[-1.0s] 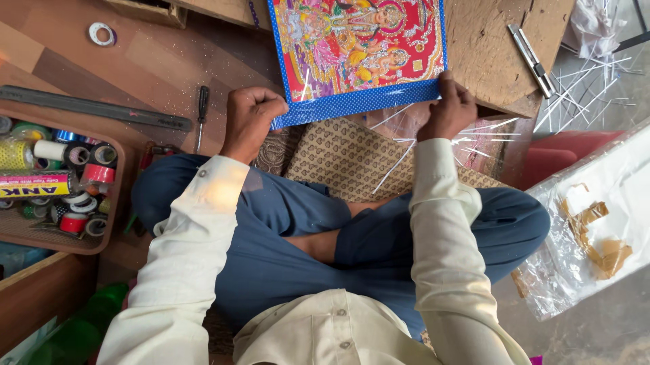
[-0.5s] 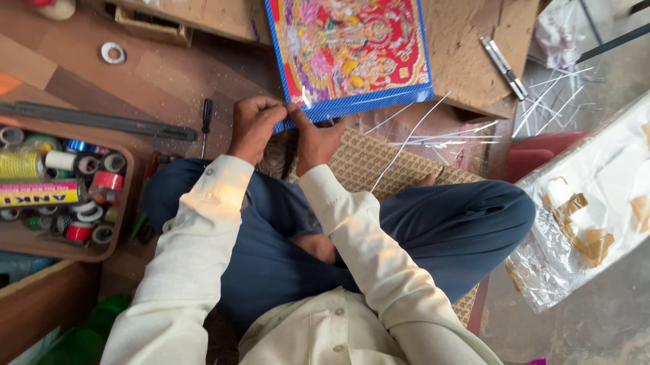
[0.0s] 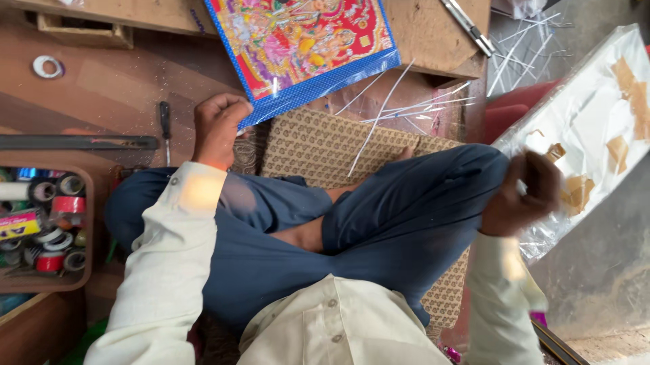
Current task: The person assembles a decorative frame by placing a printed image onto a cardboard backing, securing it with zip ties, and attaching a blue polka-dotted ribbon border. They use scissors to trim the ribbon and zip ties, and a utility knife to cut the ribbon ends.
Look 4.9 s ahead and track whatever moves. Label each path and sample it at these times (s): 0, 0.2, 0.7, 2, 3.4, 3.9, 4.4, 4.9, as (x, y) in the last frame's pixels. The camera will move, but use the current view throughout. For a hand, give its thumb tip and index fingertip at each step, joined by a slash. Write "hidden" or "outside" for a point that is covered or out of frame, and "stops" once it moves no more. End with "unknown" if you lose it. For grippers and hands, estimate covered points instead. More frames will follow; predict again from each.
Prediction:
deity picture board with blue dotted border: (303, 39) (301, 44) (307, 30) (309, 17) (305, 21) (358, 22) outside outside
orange-handled scissors: hidden hidden hidden (300, 163) (311, 162) (318, 162) stops
left hand: (249, 104)/(251, 106) (249, 106)/(249, 107) (252, 103)/(254, 103) (263, 105)/(260, 87) (250, 67)/(235, 57) (321, 79)/(321, 72) outside outside
right hand: (506, 165)/(510, 160) (464, 220)/(472, 217) (445, 236)/(461, 223) (301, 179)/(294, 166) (320, 168)/(319, 149) (331, 127)/(343, 100) (473, 21)/outside outside

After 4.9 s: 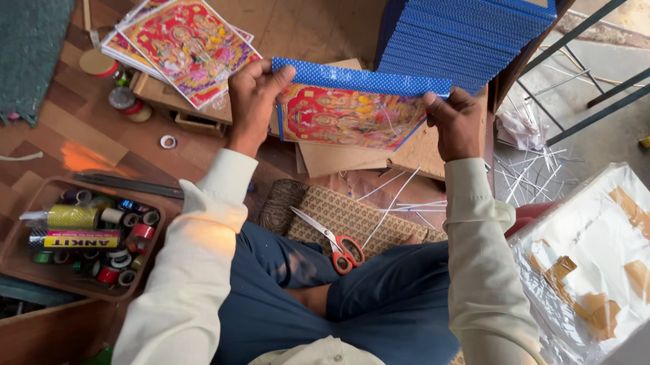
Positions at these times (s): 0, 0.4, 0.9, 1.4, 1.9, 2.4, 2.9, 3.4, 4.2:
deity picture board with blue dotted border: (355, 106) (354, 112) (356, 103) (359, 104) (354, 102) (351, 107) (364, 104) (350, 105) (338, 85)
left hand: (291, 74)/(288, 75) (286, 72)/(285, 84) (292, 60)/(287, 72) (292, 65)/(283, 76) (297, 66)/(285, 72) (294, 72)/(292, 72) (354, 85)/(357, 80) (316, 83)/(312, 74) (363, 37)/(356, 21)
right hand: (430, 96)/(429, 96) (443, 91)/(440, 105) (442, 84)/(439, 100) (442, 88)/(441, 98) (371, 100)/(369, 85) (369, 88)/(371, 79) (371, 89)/(371, 81) (386, 89)/(390, 78) (425, 114)/(432, 109)

